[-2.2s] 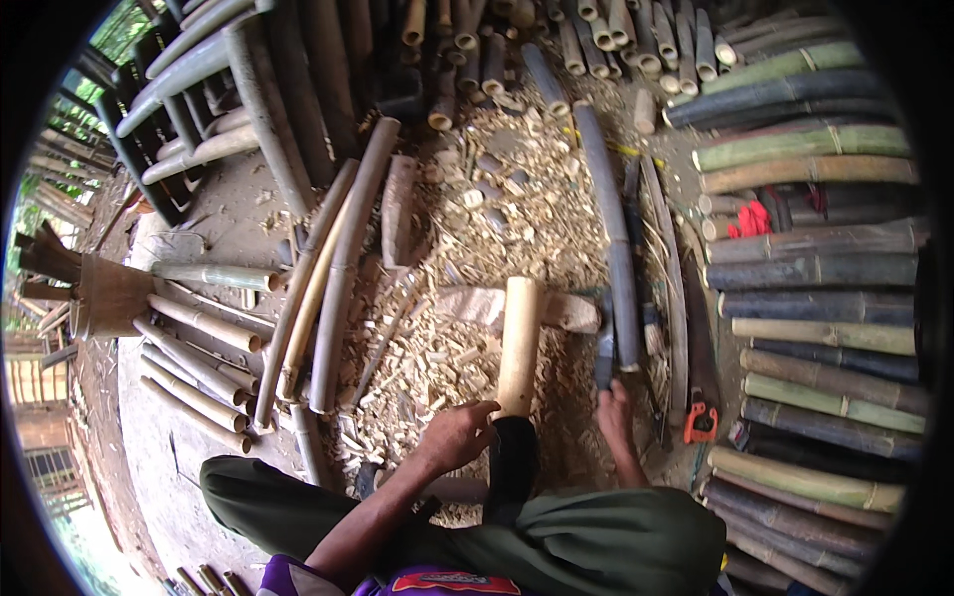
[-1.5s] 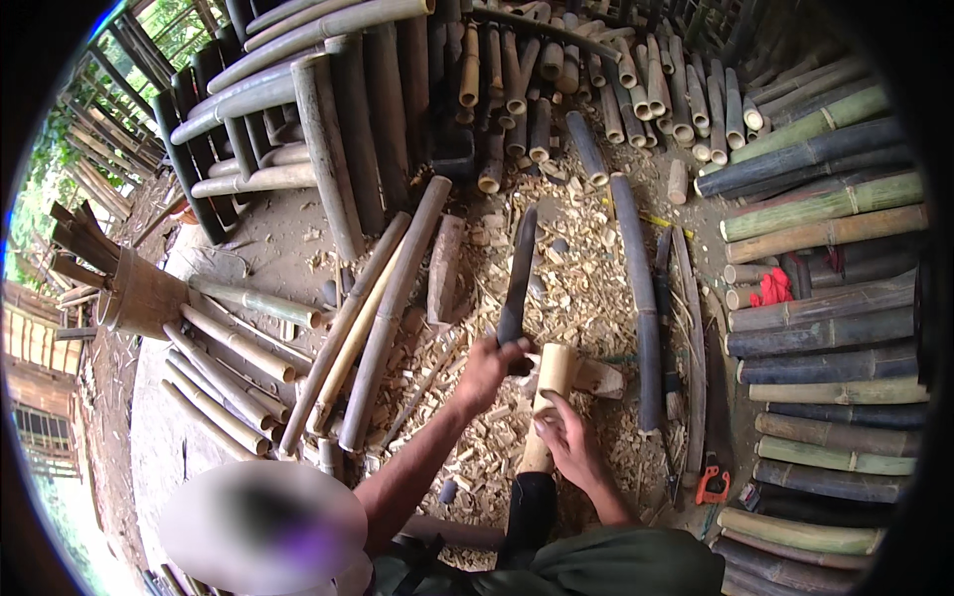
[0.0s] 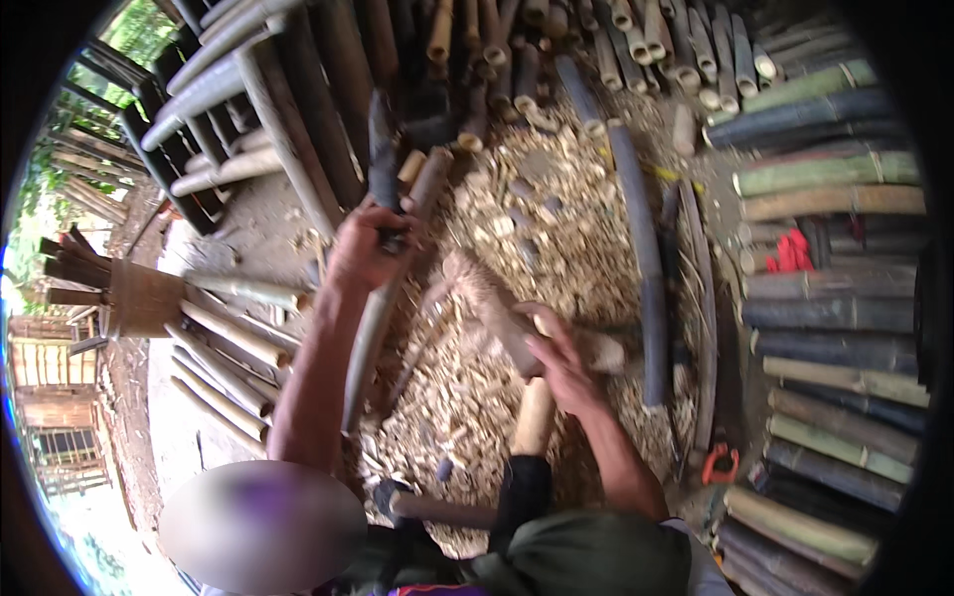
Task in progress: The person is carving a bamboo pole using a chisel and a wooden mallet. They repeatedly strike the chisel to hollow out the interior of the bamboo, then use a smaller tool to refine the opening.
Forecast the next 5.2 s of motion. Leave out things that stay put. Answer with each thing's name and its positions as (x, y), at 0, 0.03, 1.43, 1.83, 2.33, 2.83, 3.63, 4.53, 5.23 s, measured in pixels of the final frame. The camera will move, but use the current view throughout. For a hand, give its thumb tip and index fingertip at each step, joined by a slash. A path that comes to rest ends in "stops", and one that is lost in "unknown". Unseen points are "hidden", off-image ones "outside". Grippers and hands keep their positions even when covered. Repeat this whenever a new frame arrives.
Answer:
long black-handled machete blade: (383, 167) (387, 163) (520, 302) (532, 316) (531, 323) (531, 323) (533, 323) (525, 325) (515, 376)
wooden club mallet: (492, 310) (516, 321) (597, 462) (597, 462) (616, 455) (679, 287) (610, 281) (562, 317) (670, 376)
left hand: (409, 220)/(411, 187) (401, 227)/(406, 191) (485, 343)/(484, 315) (513, 312)/(488, 314) (508, 323)/(495, 318) (504, 324)/(496, 318) (505, 327)/(498, 318) (508, 334)/(491, 328) (477, 380)/(469, 370)
right hand: (520, 339)/(518, 310) (558, 363)/(559, 321) (586, 505)/(613, 473) (587, 503)/(617, 470) (602, 499)/(617, 471) (658, 370)/(690, 308) (629, 337)/(637, 290) (599, 370)/(607, 326) (662, 420)/(659, 406)

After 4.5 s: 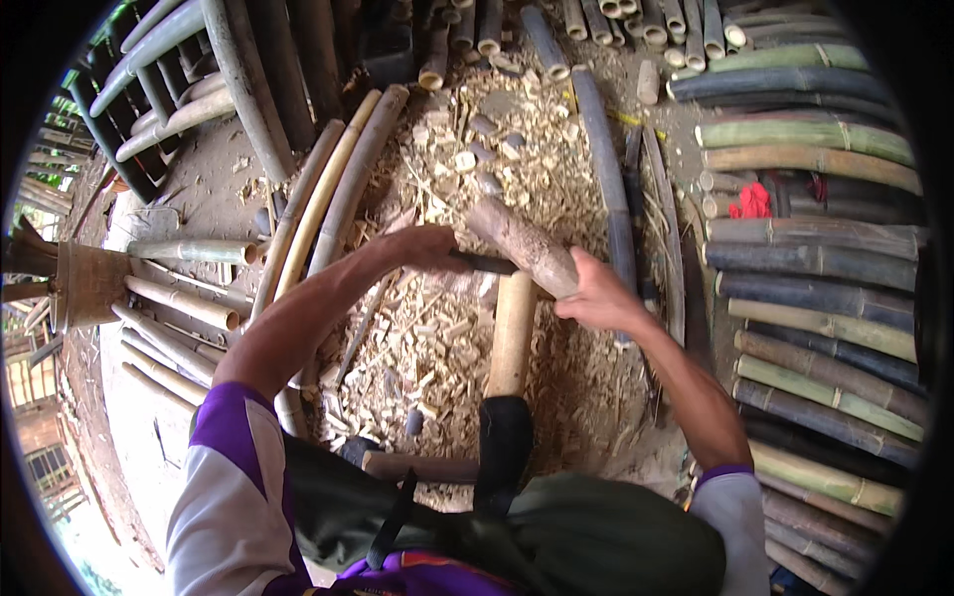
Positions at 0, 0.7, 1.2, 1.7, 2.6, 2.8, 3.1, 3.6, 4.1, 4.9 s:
long black-handled machete blade: (484, 262) (480, 315) (473, 316) (475, 315) (475, 313) (470, 311) (471, 310) (467, 309) (471, 317) (493, 257)
wooden club mallet: (525, 249) (644, 303) (630, 316) (608, 308) (530, 376) (502, 441) (498, 447) (506, 346) (490, 425) (637, 269)
left hand: (468, 273)/(449, 269) (440, 322)/(430, 312) (430, 316)/(422, 316) (427, 310)/(420, 315) (424, 309)/(421, 312) (418, 307)/(415, 311) (420, 307)/(415, 309) (418, 305)/(416, 303) (439, 333)/(424, 322) (469, 258)/(444, 259)
right hand: (569, 302)/(573, 256) (641, 348)/(634, 336) (620, 366)/(624, 347) (606, 367)/(624, 327) (579, 320)/(568, 318) (562, 376)/(547, 371) (552, 371)/(543, 376) (577, 325)/(563, 308) (568, 401)/(556, 375) (631, 339)/(638, 302)

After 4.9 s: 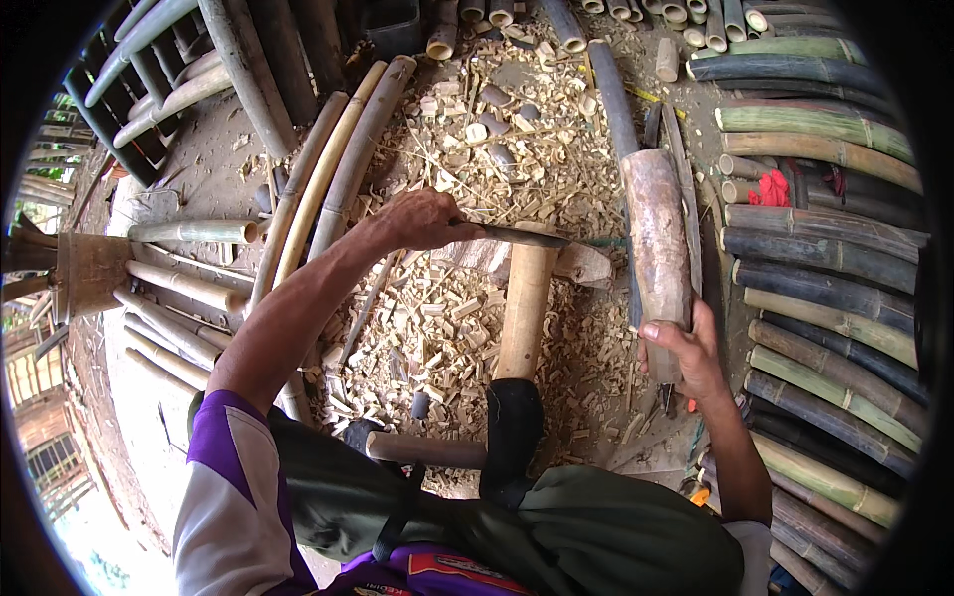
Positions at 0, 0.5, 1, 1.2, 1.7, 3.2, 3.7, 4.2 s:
long black-handled machete blade: (507, 234) (498, 237) (496, 238) (510, 237) (496, 237) (488, 284) (480, 278) (481, 176)
wooden club mallet: (659, 253) (590, 180) (598, 140) (670, 148) (541, 223) (555, 405) (509, 356) (489, 412)
left hand: (481, 234)/(455, 235) (474, 243)/(441, 238) (470, 242)/(445, 237) (490, 241)/(459, 232) (486, 247)/(447, 242) (441, 280)/(434, 283) (429, 273)/(426, 273) (460, 233)/(454, 230)
right hand: (651, 327)/(658, 288) (629, 253)/(636, 211) (632, 228)/(637, 181) (622, 219)/(645, 184) (583, 293)/(588, 254) (585, 311)/(578, 310) (579, 303)/(573, 300) (568, 389)/(551, 367)

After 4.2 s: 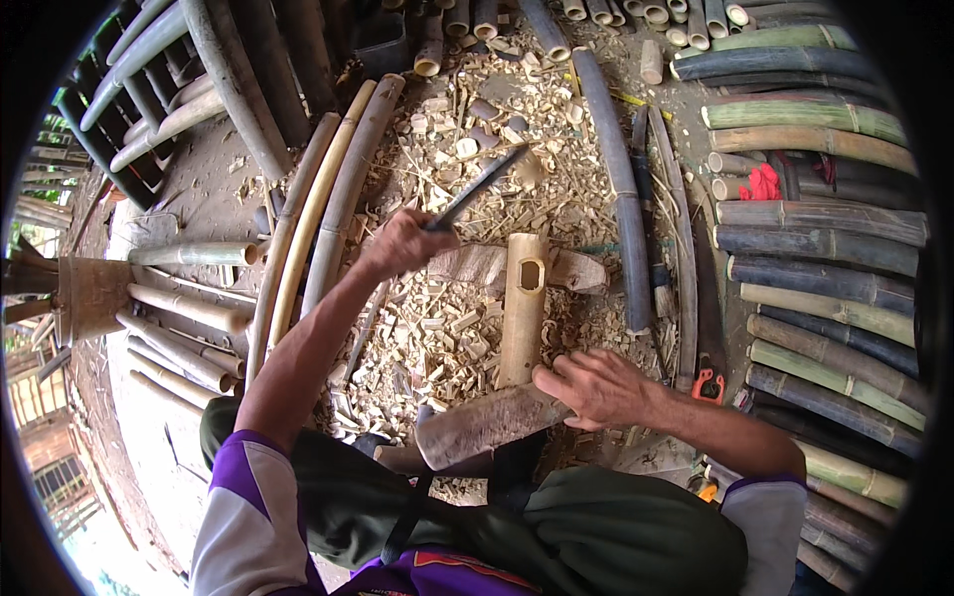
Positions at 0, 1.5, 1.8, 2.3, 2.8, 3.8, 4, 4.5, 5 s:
long black-handled machete blade: (473, 191) (478, 254) (479, 257) (501, 254) (500, 258) (496, 261) (497, 264) (472, 299) (471, 292)
wooden club mallet: (492, 422) (557, 160) (530, 237) (617, 237) (627, 230) (634, 283) (603, 301) (591, 268) (532, 371)
left hand: (454, 247)/(449, 245) (456, 260)/(413, 258) (455, 265)/(422, 267) (480, 265)/(450, 266) (477, 268)/(444, 270) (473, 270)/(438, 275) (472, 272)/(441, 268) (430, 300)/(419, 295) (418, 291)/(413, 289)
right hand: (568, 395)/(550, 375) (570, 227)/(582, 193) (560, 286)/(562, 252) (619, 289)/(626, 252) (624, 288)/(660, 244) (605, 341)/(619, 315) (605, 356)/(612, 329) (593, 332)/(614, 285) (590, 302)/(573, 280)

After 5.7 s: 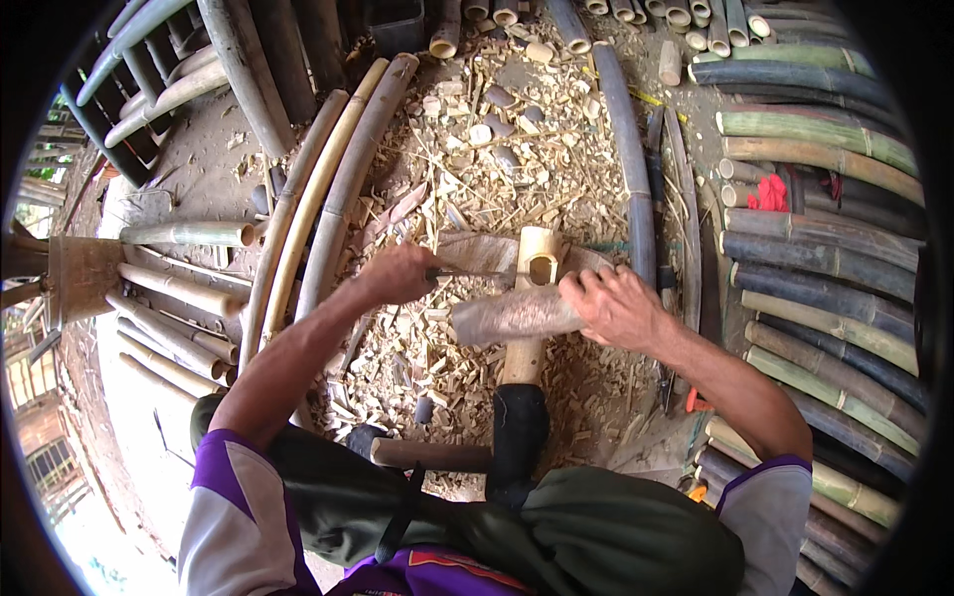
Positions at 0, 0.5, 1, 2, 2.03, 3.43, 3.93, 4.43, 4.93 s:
long black-handled machete blade: (465, 273) (501, 285) (493, 283) (488, 251) (488, 250) (446, 192) (410, 204) (403, 214) (403, 214)
wooden club mallet: (516, 314) (551, 373) (570, 320) (621, 231) (602, 245) (614, 385) (564, 372) stops
short carving knife with black grip: hidden hidden hidden hidden hidden hidden (664, 274) (645, 322) (574, 288)
left hand: (433, 277)/(431, 276) (448, 279)/(439, 284) (446, 277)/(442, 276) (460, 262)/(428, 258) (459, 262)/(427, 258) (419, 231)/(408, 218) (434, 262)/(417, 227) (618, 418)/(664, 386) (603, 359)/(640, 328)
right hand: (581, 306)/(577, 288) (592, 355)/(587, 317) (609, 304)/(597, 271) (614, 292)/(646, 234) (602, 300)/(635, 238) (580, 412)/(609, 385) (659, 283)/(670, 262) (638, 347)/(628, 336) (603, 317)/(607, 311)

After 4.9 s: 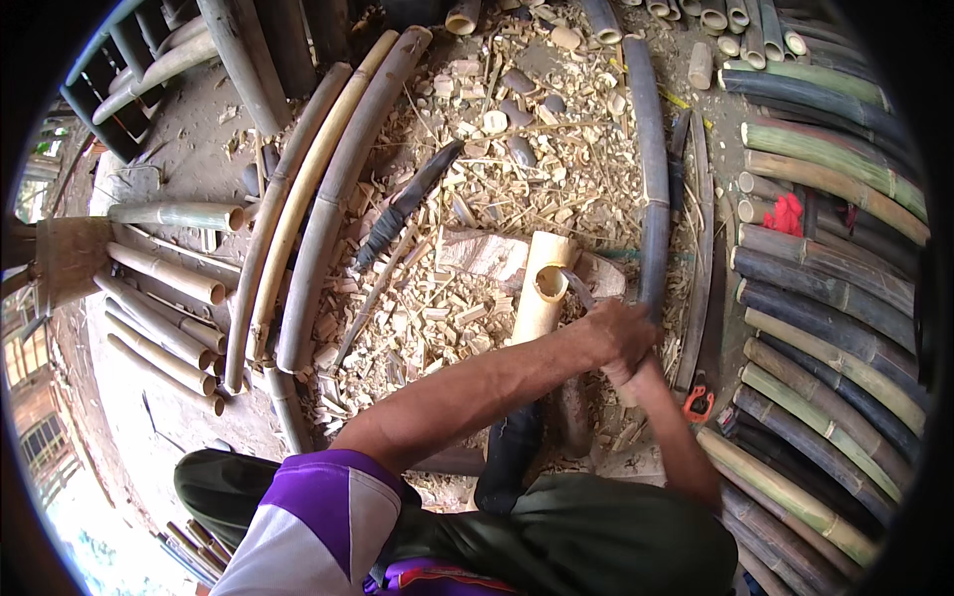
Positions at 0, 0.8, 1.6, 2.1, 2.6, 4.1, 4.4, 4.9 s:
short carving knife with black grip: (584, 295) (576, 303) (547, 343) (497, 298) (537, 345) (554, 300) (496, 310) (524, 287)
left hand: (608, 375)/(648, 345) (651, 309)/(646, 225) (511, 414)/(501, 340) (437, 315)/(441, 291) (491, 392)/(481, 370) (503, 303)/(502, 297) (461, 346)/(446, 325) (482, 281)/(478, 268)
right hand: (610, 326)/(613, 319) (628, 302)/(620, 275) (554, 324)/(526, 336) (535, 296)/(506, 298) (552, 318)/(533, 334) (552, 289)/(535, 286) (521, 289)/(503, 294) (540, 283)/(521, 282)

